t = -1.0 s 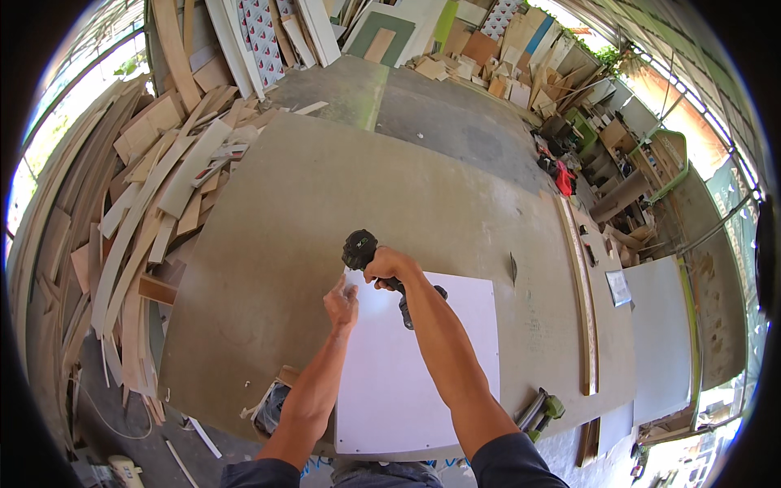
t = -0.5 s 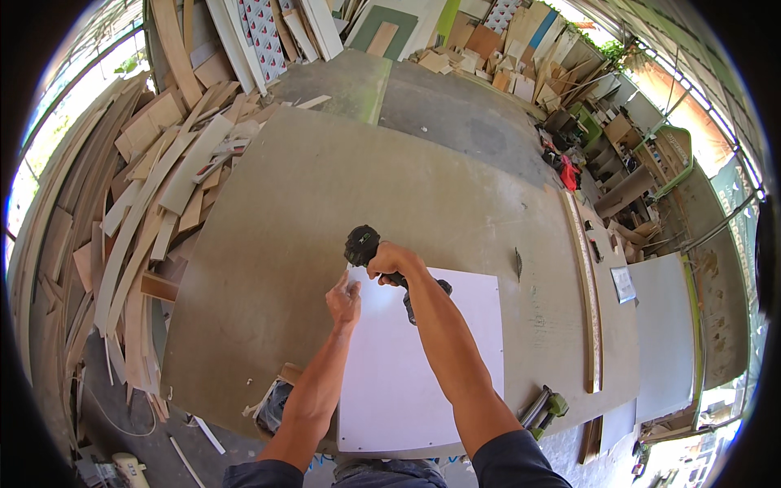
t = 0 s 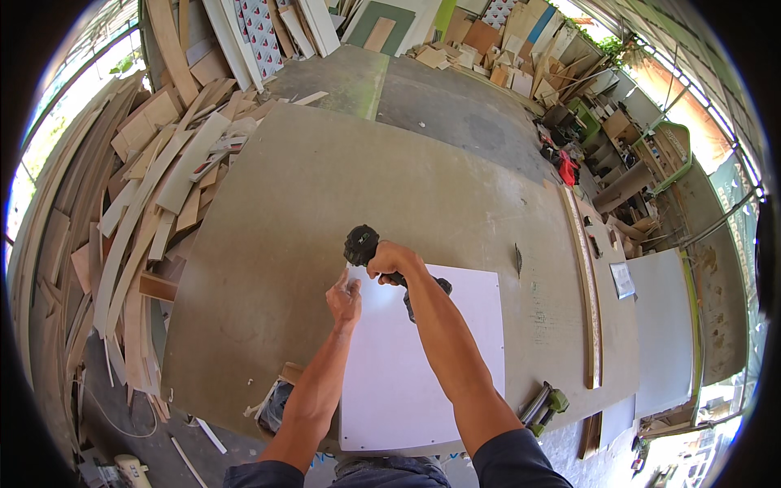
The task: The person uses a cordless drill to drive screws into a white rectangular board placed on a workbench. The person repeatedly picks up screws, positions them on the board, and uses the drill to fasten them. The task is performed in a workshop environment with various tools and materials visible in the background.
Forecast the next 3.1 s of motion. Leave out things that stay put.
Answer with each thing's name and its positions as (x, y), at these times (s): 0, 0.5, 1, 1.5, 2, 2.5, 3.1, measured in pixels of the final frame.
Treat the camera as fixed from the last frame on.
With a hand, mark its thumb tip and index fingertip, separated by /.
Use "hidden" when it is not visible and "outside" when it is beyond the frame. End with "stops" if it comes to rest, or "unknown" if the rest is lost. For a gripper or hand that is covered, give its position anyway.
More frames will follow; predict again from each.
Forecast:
black cordless drill: (378, 260) (378, 261) (375, 262) (445, 315) (548, 376) (534, 374) (540, 374)
left hand: (357, 280)/(344, 269) (357, 281)/(345, 268) (355, 282)/(344, 265) (354, 280)/(345, 264) (360, 299)/(340, 278) (372, 419)/(337, 407) (309, 428)/(277, 424)
right hand: (373, 275)/(376, 274) (374, 277)/(378, 275) (371, 277)/(375, 275) (421, 315)/(430, 316) (540, 364)/(546, 363) (533, 366)/(532, 361) (490, 385)/(500, 380)

